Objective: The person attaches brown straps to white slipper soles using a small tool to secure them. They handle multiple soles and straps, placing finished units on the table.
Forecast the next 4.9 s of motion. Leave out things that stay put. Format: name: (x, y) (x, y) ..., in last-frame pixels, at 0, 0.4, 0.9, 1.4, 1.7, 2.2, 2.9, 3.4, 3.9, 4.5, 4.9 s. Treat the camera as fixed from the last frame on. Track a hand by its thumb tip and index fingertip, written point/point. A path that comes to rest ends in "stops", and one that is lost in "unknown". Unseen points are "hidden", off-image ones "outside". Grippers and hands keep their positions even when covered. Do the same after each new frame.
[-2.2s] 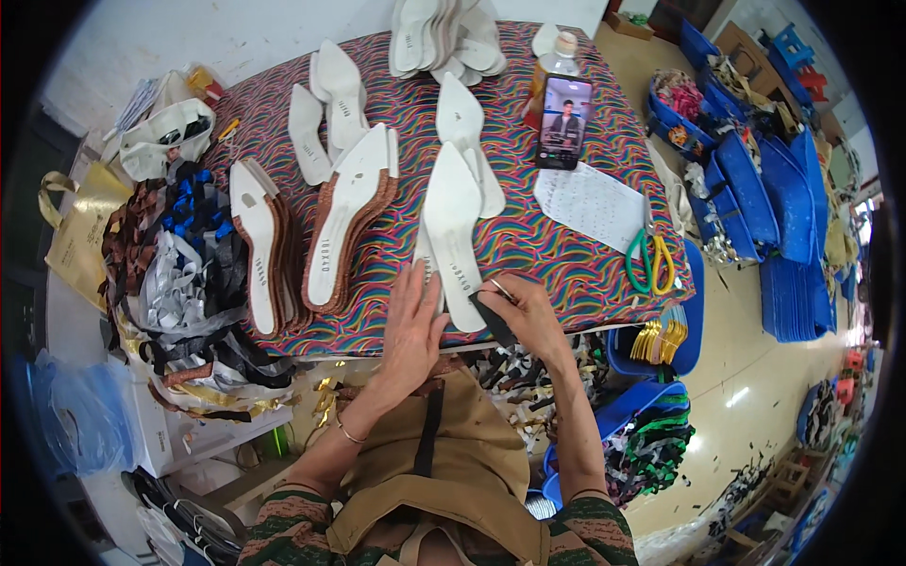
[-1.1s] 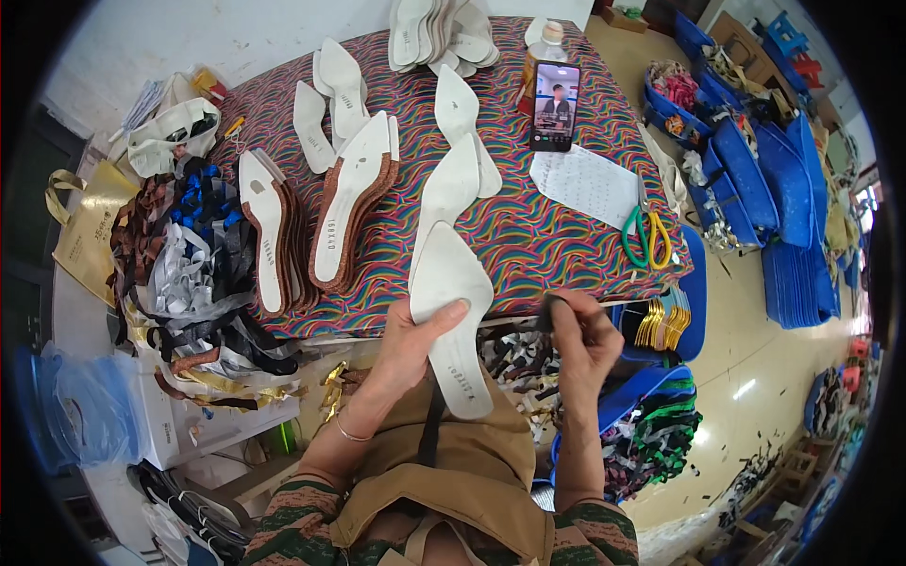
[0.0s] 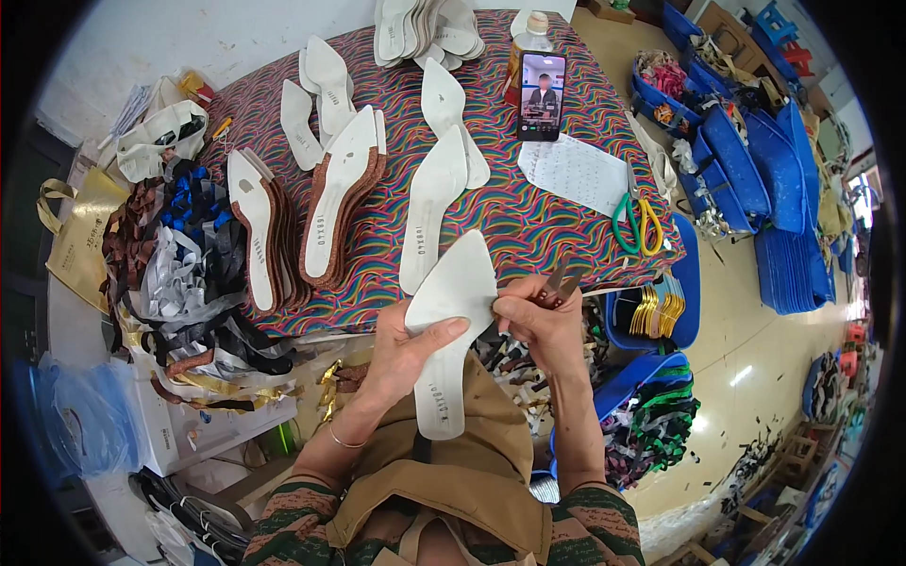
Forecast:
white pointed insole: (447, 328) (435, 307) (449, 313) (465, 288) (454, 279) (461, 297) (455, 289) (409, 254) (388, 274) (410, 306) (336, 314)
brown strap with black backing: (491, 325) (475, 292) (489, 311) (498, 285) (481, 296) (501, 314) (485, 317) (447, 277) (461, 318) (475, 320) (460, 366)
small thread snips: (558, 286) (519, 301) hidden hidden hidden (534, 314) (520, 319) (503, 407) (525, 368) hidden hidden
left hand: (461, 323)/(466, 309) (451, 298)/(454, 286) (465, 307)/(470, 289) (463, 290)/(478, 264) (453, 287)/(478, 291) (466, 321)/(486, 327) (473, 319)/(478, 294) (440, 265)/(445, 234) (409, 258)/(432, 241) (466, 405)/(470, 356) (416, 356)/(410, 348)
right hand: (501, 304)/(503, 302) (485, 301)/(481, 287) (473, 344)/(473, 351) (482, 309)/(489, 335) (474, 343)/(473, 337) (484, 325)/(484, 323) (476, 329)/(481, 303) (491, 386)/(491, 352) (490, 359)/(498, 338) (523, 344)/(524, 329) (525, 368)/(512, 333)

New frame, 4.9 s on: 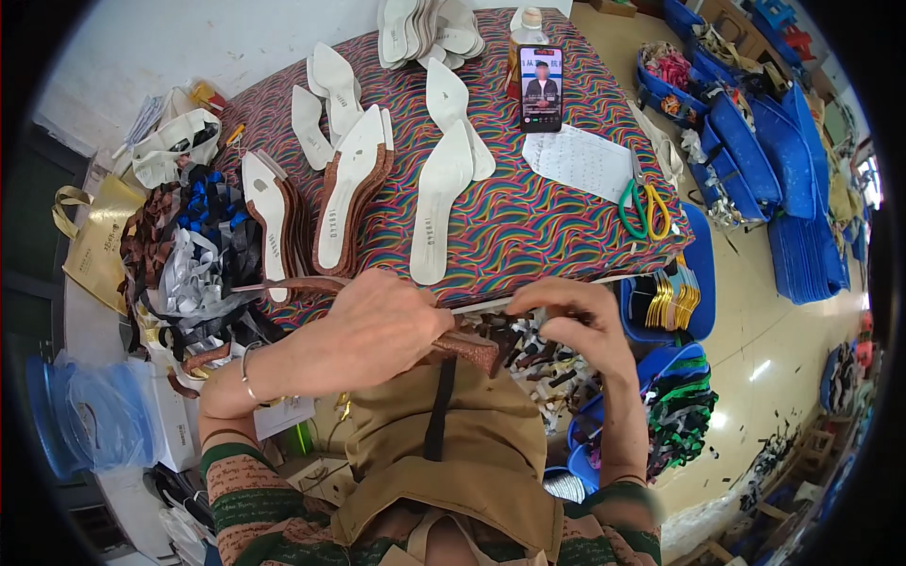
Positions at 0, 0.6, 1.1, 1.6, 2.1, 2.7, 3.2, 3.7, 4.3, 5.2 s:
white pointed insole: (347, 297) (433, 345) (426, 356) (431, 360) (422, 356) (397, 346) (392, 348) (330, 322) (280, 301) (265, 392)
brown strap with black backing: (467, 347) (491, 336) (456, 288) (478, 333) (421, 280) (366, 233) (345, 230) (255, 222) (372, 330) (212, 369)
small thread snips: hidden (627, 319) (579, 322) (624, 296) (536, 349) (496, 365) (472, 352) (456, 356) (392, 374) (319, 389)
left hand: (425, 338)/(419, 331) (453, 363)/(443, 355) (458, 320)/(474, 310) (453, 374)/(457, 364) (439, 310)/(454, 283) (372, 262)/(399, 257) (417, 330)/(413, 308) (353, 303)/(373, 286) (272, 246)/(291, 263) (238, 364)/(247, 362)
right hand: (532, 347)/(519, 313) (574, 331)/(580, 320) (520, 322)/(525, 318) (575, 314)/(579, 303) (477, 344)/(480, 338) (453, 362)/(453, 354) (434, 345)/(437, 343) (428, 357)/(417, 313) (467, 386)/(460, 388) (328, 380)/(320, 393)

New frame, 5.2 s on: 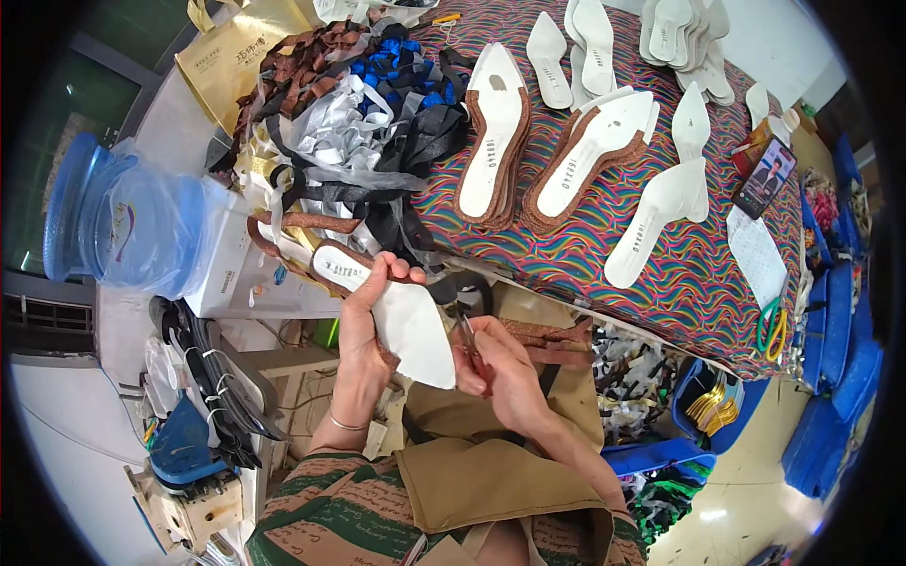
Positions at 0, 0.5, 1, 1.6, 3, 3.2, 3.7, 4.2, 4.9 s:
white pointed insole: (394, 304) (427, 317) (449, 310) (492, 301) (574, 362) (567, 367) (592, 349) (601, 344) (597, 295)
brown strap with black backing: (337, 246) (349, 254) (368, 215) (408, 190) (602, 293) (602, 358) (631, 303) (655, 275) (636, 193)
small thread snips: (467, 334) (475, 305) (540, 316) (578, 331) hidden hidden (688, 319) (702, 317) hidden
left hand: (377, 258)/(389, 260) (416, 274)/(426, 278) (473, 285)/(491, 275) (528, 290)/(549, 284) (595, 333)/(613, 356) (590, 294)/(611, 345) (648, 311)/(641, 354) (632, 297)/(648, 338) (617, 222)/(649, 260)
right hand: (485, 330)/(465, 337) (485, 319)/(478, 322) (512, 310)/(515, 324) (548, 334)/(549, 337) (628, 292)/(631, 316) (628, 299)/(619, 328) (666, 296)/(654, 291) (679, 297)/(674, 297) (612, 365)/(607, 363)

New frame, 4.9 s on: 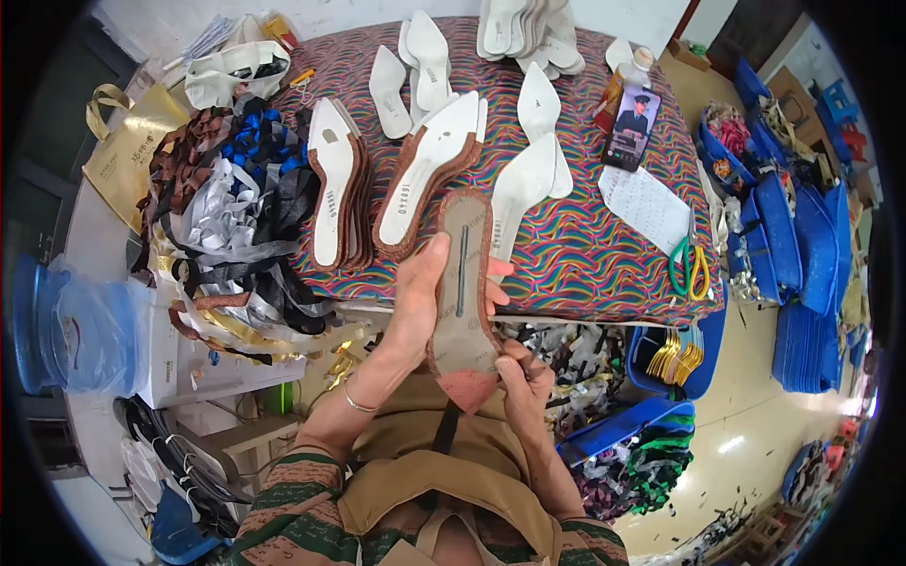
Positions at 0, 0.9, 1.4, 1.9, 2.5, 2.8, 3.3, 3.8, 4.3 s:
white pointed insole: (462, 300) (421, 242) (425, 158) stops
brown strap with black backing: (466, 194) (406, 245) (427, 194) (387, 242) stops
brown strap with black backing: hidden hidden hidden (407, 353) (431, 347) (427, 353) (546, 332) (579, 327) (561, 240)
small thread snips: hidden hidden hidden hidden (480, 347) (556, 394) (556, 400) (666, 313) (588, 186)
left hand: (434, 231)/(491, 253) (345, 256)/(364, 238) (420, 242)/(415, 204) (378, 356)/(385, 341) (406, 328)/(436, 337) (340, 304)/(368, 289) (526, 342)/(550, 358) (548, 346)/(555, 340) (522, 207)/(498, 156)
right hand: (498, 361)/(494, 361) (605, 306)/(605, 302) (482, 362)/(481, 350) (433, 376)/(435, 358) (449, 362)/(445, 353) (531, 393)/(526, 384) (564, 363)/(554, 351) (631, 308)/(626, 313) (574, 185)/(575, 185)

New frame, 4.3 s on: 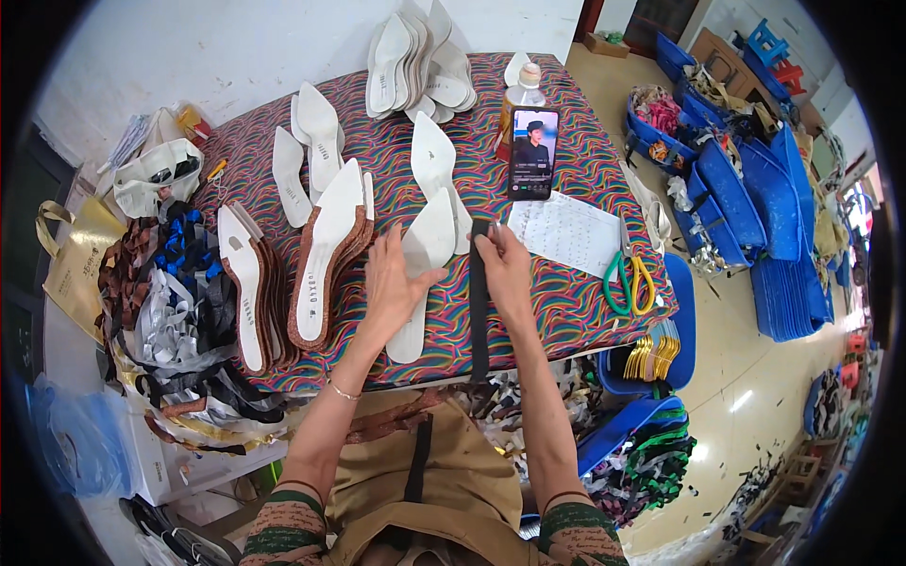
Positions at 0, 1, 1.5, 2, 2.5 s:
white pointed insole: (420, 269) (418, 391) (414, 404) (415, 396) (427, 404)
brown strap with black backing: (478, 297) (466, 366) (456, 392) (450, 386) (461, 399)
small thread snips: (497, 233) (514, 375) (508, 382) (501, 389) hidden
left hand: (433, 272)/(398, 226) (434, 391)/(433, 376) (428, 405)/(428, 391) (427, 390)/(431, 372) (440, 400)/(447, 377)
right hand: (481, 238)/(483, 235) (476, 371)/(471, 358) (466, 400)/(463, 390) (460, 383)/(460, 379) (450, 426)/(442, 429)

